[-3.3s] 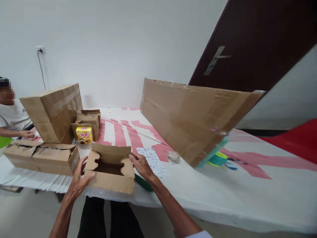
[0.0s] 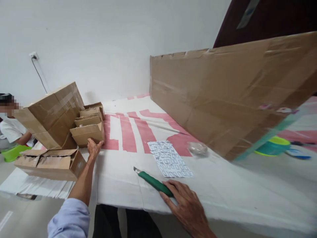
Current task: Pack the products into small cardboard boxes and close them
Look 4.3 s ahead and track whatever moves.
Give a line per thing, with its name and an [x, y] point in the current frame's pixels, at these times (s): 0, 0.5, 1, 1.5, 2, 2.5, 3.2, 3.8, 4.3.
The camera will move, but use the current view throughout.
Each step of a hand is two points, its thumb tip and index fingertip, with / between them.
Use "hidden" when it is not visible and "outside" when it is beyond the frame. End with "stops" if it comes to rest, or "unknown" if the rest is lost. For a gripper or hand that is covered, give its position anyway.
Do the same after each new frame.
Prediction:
small taped cardboard box: [60, 165] [60, 165] [62, 173] [97, 181] [108, 183] [106, 190] [101, 191] stops

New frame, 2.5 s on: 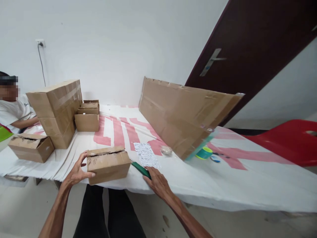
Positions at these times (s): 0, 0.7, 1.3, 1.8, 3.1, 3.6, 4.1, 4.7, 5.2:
small taped cardboard box: [108, 165] [105, 166] [106, 167] [106, 166] [109, 162] [109, 160] [110, 159] [109, 158] [111, 161]
left hand: [95, 175]/[92, 157] [96, 174]/[93, 153] [99, 163]/[98, 155] [97, 160]/[98, 159] [99, 158]/[98, 156] [98, 156]/[96, 154] [98, 155]/[97, 153] [98, 155]/[97, 153] [99, 162]/[98, 158]
right hand: [146, 175]/[143, 169] [117, 161]/[113, 157] [116, 155]/[113, 157] [116, 159]/[114, 164] [118, 168]/[115, 163] [116, 163]/[113, 162] [143, 155]/[139, 157] [165, 141]/[167, 138] [169, 145]/[165, 144]

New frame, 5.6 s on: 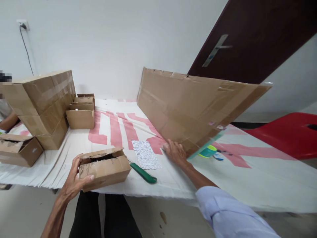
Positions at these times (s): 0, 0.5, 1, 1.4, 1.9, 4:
small taped cardboard box: [104, 169] [104, 172] [106, 171] [102, 174] [103, 176] [105, 170]
left hand: [92, 174]/[87, 155] [92, 185]/[85, 159] [92, 192]/[83, 156] [92, 195]/[82, 160] [97, 196]/[82, 161] [93, 184]/[75, 156]
right hand: [166, 145]/[165, 143] [169, 146]/[166, 146] [164, 145]/[167, 139] [113, 171]/[108, 162] [115, 170]/[109, 163] [76, 179]/[75, 181]

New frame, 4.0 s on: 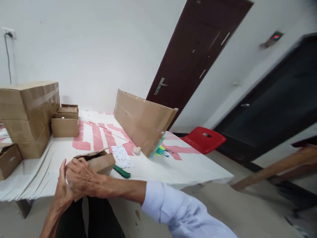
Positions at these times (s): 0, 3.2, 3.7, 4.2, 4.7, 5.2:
right hand: [67, 179]/[67, 180] [126, 146]/[126, 145] [125, 148]/[125, 146] [128, 151]/[127, 153] [116, 151]/[112, 151] [109, 178]/[103, 180]

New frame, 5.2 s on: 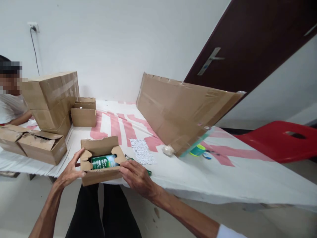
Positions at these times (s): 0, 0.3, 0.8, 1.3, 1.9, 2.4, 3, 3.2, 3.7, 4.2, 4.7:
green can: [104, 162] [104, 162] [101, 163] [98, 164] [100, 151] [109, 139] [99, 134] [100, 127] [91, 132] stops
left hand: [85, 173]/[85, 148] [89, 181]/[86, 147] [88, 180]/[82, 148] [89, 182]/[82, 149] [92, 174]/[86, 144] [93, 159]/[83, 133] unknown
right hand: [123, 172]/[116, 172] [121, 177]/[116, 180] [106, 166]/[103, 160] [103, 170]/[98, 162] [105, 163]/[99, 142] [114, 140]/[108, 128] [123, 123]/[107, 124] [109, 139]/[102, 126] [99, 128]/[90, 129] [97, 126]/[90, 129] [99, 126]/[91, 125]

